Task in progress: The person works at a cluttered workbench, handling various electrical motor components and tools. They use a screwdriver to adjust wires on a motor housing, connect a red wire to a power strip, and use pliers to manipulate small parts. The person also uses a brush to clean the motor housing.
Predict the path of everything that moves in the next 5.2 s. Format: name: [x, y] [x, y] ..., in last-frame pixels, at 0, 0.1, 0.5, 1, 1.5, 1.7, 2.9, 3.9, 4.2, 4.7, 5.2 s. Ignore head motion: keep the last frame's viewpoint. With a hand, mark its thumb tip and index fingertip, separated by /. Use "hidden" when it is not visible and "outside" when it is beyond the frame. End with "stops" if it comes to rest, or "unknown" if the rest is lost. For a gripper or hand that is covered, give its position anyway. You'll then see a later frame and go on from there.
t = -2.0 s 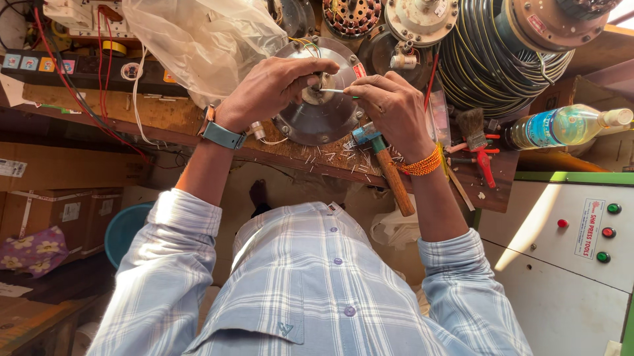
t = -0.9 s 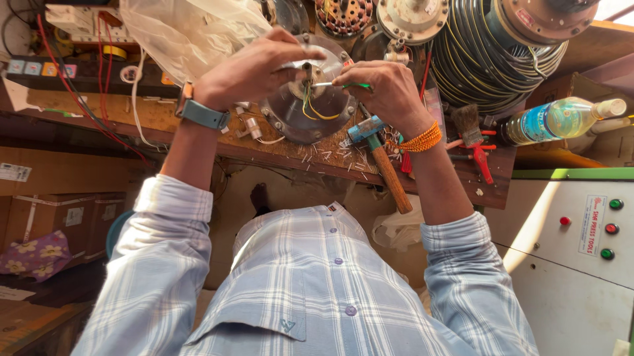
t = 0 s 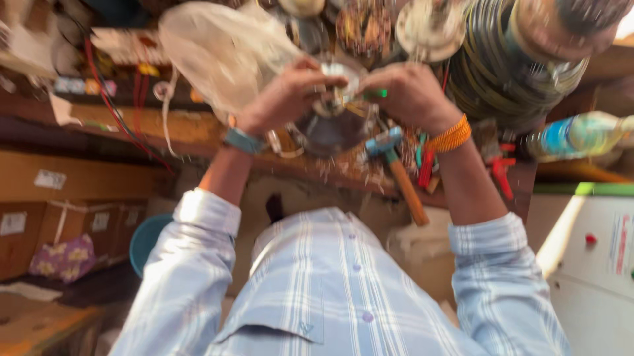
thin yellow and green motor wires: [349, 100] [352, 104] [342, 90] [336, 101] [314, 97] [305, 97] [305, 97] [322, 105] hidden hidden hidden
left hand: [332, 101]/[345, 83] [332, 100]/[341, 86] [343, 100]/[329, 81] [326, 100]/[342, 87] [341, 94]/[333, 76] [332, 97]/[344, 76] [288, 105]/[287, 98] [314, 111]/[306, 70] [345, 101]/[346, 77] [320, 99]/[317, 82] [315, 128]/[315, 105]
right hand: [367, 97]/[360, 92] [366, 103]/[360, 95] [366, 101]/[359, 92] [367, 104]/[359, 94] [369, 104]/[360, 96] [368, 104]/[358, 95] [401, 153]/[400, 150] [433, 179]/[430, 176] [399, 124]/[400, 112] unknown

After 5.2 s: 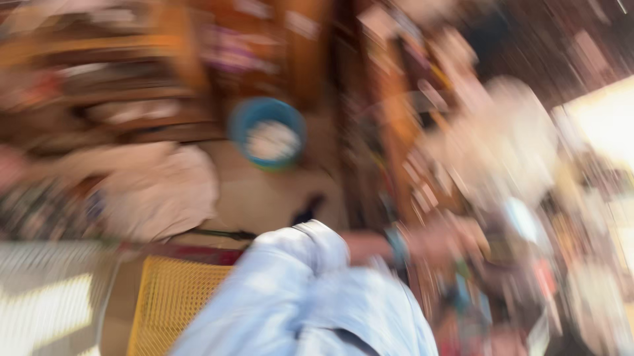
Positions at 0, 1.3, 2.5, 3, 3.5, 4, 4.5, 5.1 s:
metal scissors: hidden [523, 273] outside outside outside [480, 348] [479, 332] [479, 332]
left hand: [466, 249]/[485, 242] [499, 251]/[491, 249] [315, 240]/[315, 242] [345, 242]/[340, 252] [341, 266]/[341, 265] [307, 177]/[310, 175] [276, 228]/[277, 227] [372, 205]/[376, 205]
right hand: [520, 333]/[522, 320] [505, 290]/[517, 271] outside outside outside outside outside outside

